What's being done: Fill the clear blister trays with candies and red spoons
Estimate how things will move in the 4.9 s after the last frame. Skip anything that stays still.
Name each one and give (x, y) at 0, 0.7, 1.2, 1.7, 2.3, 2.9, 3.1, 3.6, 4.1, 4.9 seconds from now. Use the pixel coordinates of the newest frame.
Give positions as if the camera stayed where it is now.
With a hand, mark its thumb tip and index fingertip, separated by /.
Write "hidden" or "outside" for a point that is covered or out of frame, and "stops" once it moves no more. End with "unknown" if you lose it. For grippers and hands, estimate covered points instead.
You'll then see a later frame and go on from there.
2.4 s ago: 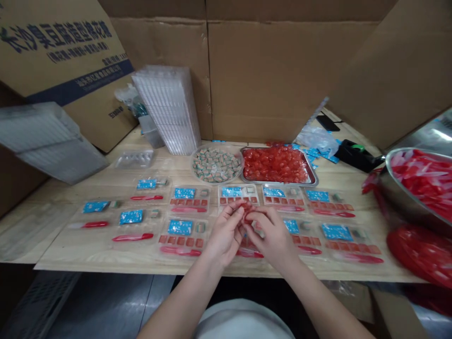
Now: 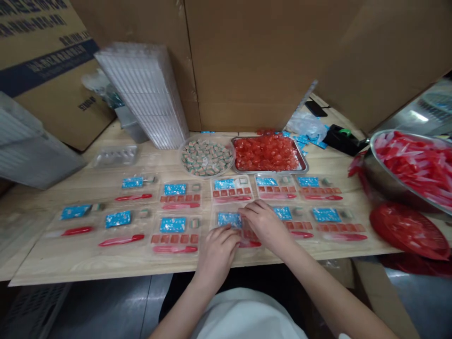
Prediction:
red wrapped candy: hidden hidden hidden (249, 172) (233, 209) (241, 210) (242, 210) (241, 212) (238, 215) (237, 225)
left hand: (237, 243)/(246, 242) (236, 242)/(245, 240) (235, 241)/(245, 240) (232, 219)/(236, 207) (234, 211)/(235, 198) (242, 213)/(238, 205) (244, 213)/(241, 206) (243, 214)/(242, 205) (239, 220)/(242, 208) (239, 226)/(237, 216)
right hand: (245, 216)/(237, 212) (248, 214)/(240, 210) (255, 183)/(252, 184) (249, 172)/(252, 172) (248, 204)/(245, 212) (439, 229)/(434, 232) (435, 231)/(435, 230) (372, 216)/(378, 206) (247, 220)/(239, 218) (246, 233)/(237, 226)

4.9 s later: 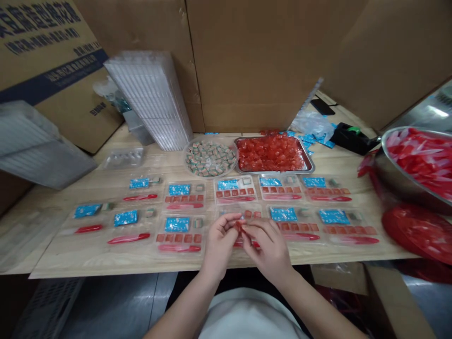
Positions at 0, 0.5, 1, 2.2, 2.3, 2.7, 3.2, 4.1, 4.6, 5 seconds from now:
red wrapped candy: (239, 226) (244, 214) (239, 213) hidden hidden hidden hidden hidden hidden hidden
red wrapped candy: hidden hidden hidden (236, 212) (236, 214) (237, 215) (238, 220) (240, 215) (237, 223) (238, 221)
left hand: (241, 228)/(240, 217) (236, 241)/(240, 235) (235, 242)/(244, 240) (235, 239)/(241, 236) (232, 233)/(236, 226) (232, 221)/(234, 220) (234, 225)/(235, 222) (224, 223)/(227, 224) (234, 225)/(238, 225) (235, 225)/(238, 224)
right hand: (248, 235)/(240, 227) (244, 218)/(242, 214) (254, 169)/(251, 169) (235, 205)/(238, 209) (235, 206)/(239, 211) (238, 219)/(237, 214) (242, 224)/(241, 220) (247, 218)/(244, 214) (245, 225)/(241, 222) (245, 225)/(241, 222)

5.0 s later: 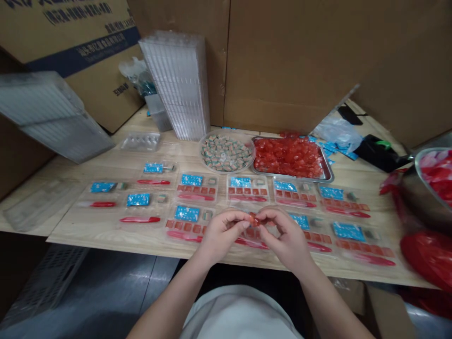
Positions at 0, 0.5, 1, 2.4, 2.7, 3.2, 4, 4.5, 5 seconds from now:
left hand: (251, 223)/(254, 223) (248, 222)/(251, 221) (249, 221)/(253, 221) (245, 220)/(251, 220) (232, 212)/(239, 211) (246, 224)/(255, 220) (243, 218)/(244, 220) (246, 220)/(250, 224) (248, 224)/(256, 227)
right hand: (261, 225)/(258, 222) (260, 224)/(257, 221) (259, 223)/(257, 219) (258, 225)/(256, 220) (257, 222)/(259, 219) (252, 226)/(254, 226) (256, 227)/(255, 221) (262, 229)/(260, 225) (263, 228)/(264, 225)

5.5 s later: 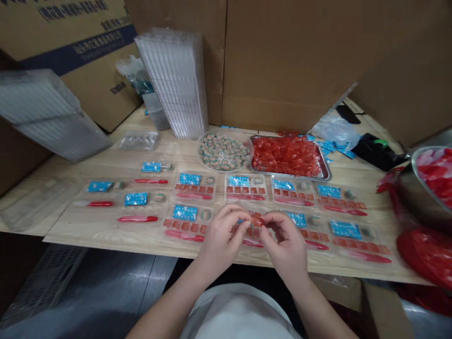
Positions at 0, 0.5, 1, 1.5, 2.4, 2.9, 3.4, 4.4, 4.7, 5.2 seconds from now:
clear blister tray with a row of red candies: (246, 227) (246, 227) (246, 227) (246, 227) (246, 227) (246, 227) (246, 227) (246, 227) (246, 227) (254, 220)
red wrapped candy: (256, 220) (251, 212) (243, 212) (242, 210) (245, 207) (234, 216) (243, 219) (232, 211) (231, 211) hidden
left hand: (246, 221)/(253, 223) (226, 240)/(241, 237) (228, 243)/(241, 237) (229, 241)/(242, 237) (224, 210)/(232, 212) (240, 224)/(230, 216) (240, 220)/(238, 218) (227, 234)/(233, 229) (229, 237)/(235, 236) (232, 228)/(237, 231)
right hand: (262, 226)/(262, 222) (257, 214)/(254, 211) (246, 211)/(244, 212) (245, 214)/(243, 211) (247, 199)/(245, 199) (236, 212)/(238, 211) (244, 213)/(246, 213) (235, 211)/(232, 209) (235, 212)/(231, 207) (294, 229)/(278, 208)

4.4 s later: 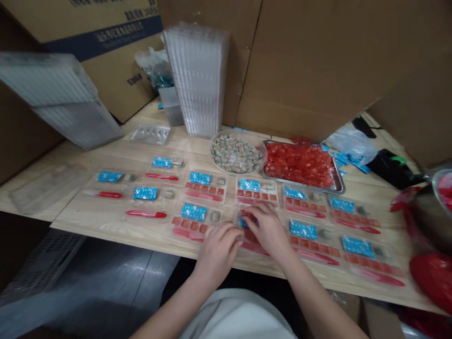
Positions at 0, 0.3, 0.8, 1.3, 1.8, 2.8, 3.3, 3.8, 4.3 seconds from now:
clear blister tray with a row of red candies: (257, 234) (257, 234) (266, 228) (248, 228) (240, 241) (252, 243) (260, 239) (260, 240) (252, 231)
left hand: (239, 240)/(245, 235) (239, 243)/(246, 242) (245, 234)/(250, 238) (237, 231)/(230, 199) (212, 232)/(217, 228) (224, 236)/(229, 238) (241, 239)/(252, 243) (243, 244)/(253, 249) (236, 234)/(239, 228)
right hand: (248, 216)/(244, 213) (246, 217)/(242, 212) (308, 242)/(294, 219) (282, 228)/(277, 214) (273, 237)/(272, 227) (293, 232)/(292, 233) (320, 238)/(317, 234) (300, 224)/(294, 226) outside

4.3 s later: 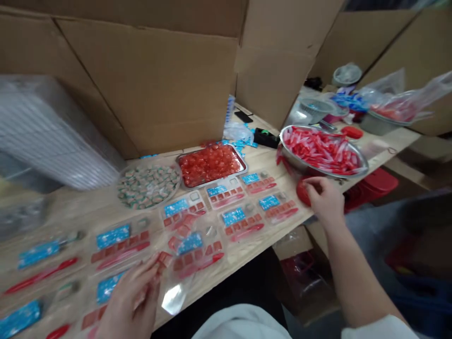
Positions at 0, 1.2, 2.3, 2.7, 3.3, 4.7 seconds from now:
clear blister tray with a row of red candies: (181, 258) (5, 336) outside (3, 268) outside (48, 259)
empty clear blister tray: hidden hidden hidden hidden (22, 258) (180, 212)
left hand: (158, 277)/(159, 269) outside outside outside outside (42, 287)/(54, 272)
right hand: (302, 187)/(300, 185) (158, 284)/(158, 276) (142, 252)/(142, 240) (151, 259)/(140, 255) (69, 229)/(71, 238) (191, 234)/(195, 236)

